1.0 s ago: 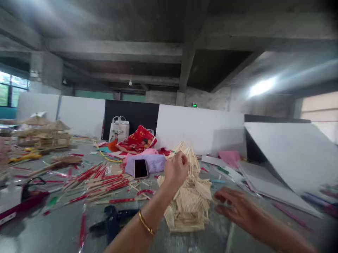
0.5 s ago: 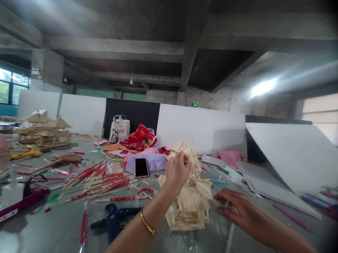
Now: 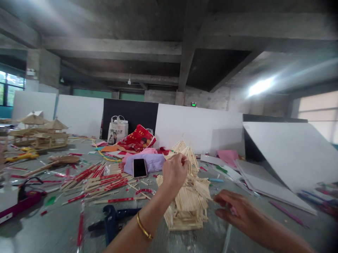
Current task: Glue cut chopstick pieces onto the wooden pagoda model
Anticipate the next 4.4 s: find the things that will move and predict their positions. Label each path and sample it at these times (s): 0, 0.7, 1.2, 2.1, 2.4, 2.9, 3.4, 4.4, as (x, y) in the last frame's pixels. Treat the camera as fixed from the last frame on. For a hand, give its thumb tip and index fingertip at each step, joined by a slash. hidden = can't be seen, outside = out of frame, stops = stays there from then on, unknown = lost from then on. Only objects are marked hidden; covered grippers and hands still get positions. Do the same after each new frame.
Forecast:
left hand: (187, 161)/(185, 161) (183, 164)/(185, 163) (185, 165)/(187, 164) (187, 163)/(188, 166) (186, 163)/(188, 167) (186, 163)/(186, 168) stops
right hand: (220, 212)/(218, 208) (191, 175)/(194, 163) (187, 173)/(191, 160) (189, 171)/(188, 161) stops

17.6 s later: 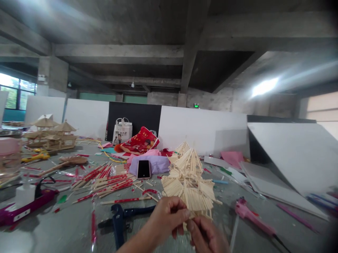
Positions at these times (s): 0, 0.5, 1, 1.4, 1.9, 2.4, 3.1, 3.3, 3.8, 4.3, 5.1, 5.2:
short cut chopstick piece: (190, 219) (190, 190) (191, 178) (188, 185) (188, 183) (187, 182) (188, 181) (188, 180) (189, 180) (190, 183) stops
left hand: (191, 209)/(186, 215) (190, 182)/(188, 188) (183, 174)/(181, 181) (187, 175)/(185, 182) (186, 174)/(185, 179) (186, 174)/(184, 178) (186, 173)/(185, 180) (184, 172)/(184, 179) (187, 177)/(187, 186) (191, 177)/(189, 183) (192, 177)/(194, 179) (192, 177)/(193, 180)

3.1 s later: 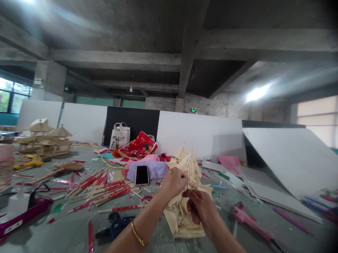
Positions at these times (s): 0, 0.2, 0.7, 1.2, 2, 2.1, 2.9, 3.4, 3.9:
short cut chopstick piece: (187, 187) (187, 186) (188, 186) (189, 188) (190, 189) (190, 189) (190, 189) (189, 194) (168, 214)
left hand: (185, 178)/(184, 185) (184, 178)/(184, 185) (187, 182)/(187, 191) (191, 182)/(188, 189) (191, 182)/(193, 185) (191, 183)/(193, 185) (191, 182)/(194, 184) (189, 184)/(193, 187) (168, 211)/(171, 214)
right hand: (187, 188)/(183, 195) (188, 188)/(183, 195) (188, 190)/(183, 197) (187, 187)/(183, 198) (187, 188)/(185, 199) (188, 188)/(185, 200) (187, 188)/(184, 198) (186, 192)/(184, 204) (163, 226)/(158, 237)

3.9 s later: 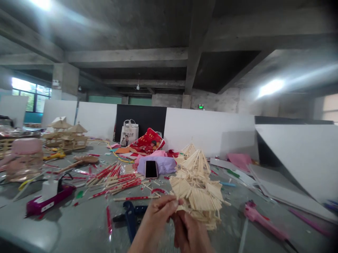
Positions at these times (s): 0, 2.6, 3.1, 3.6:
left hand: (178, 202)/(181, 205) (126, 213)/(126, 207) (113, 225)/(121, 223) (119, 219)/(120, 228)

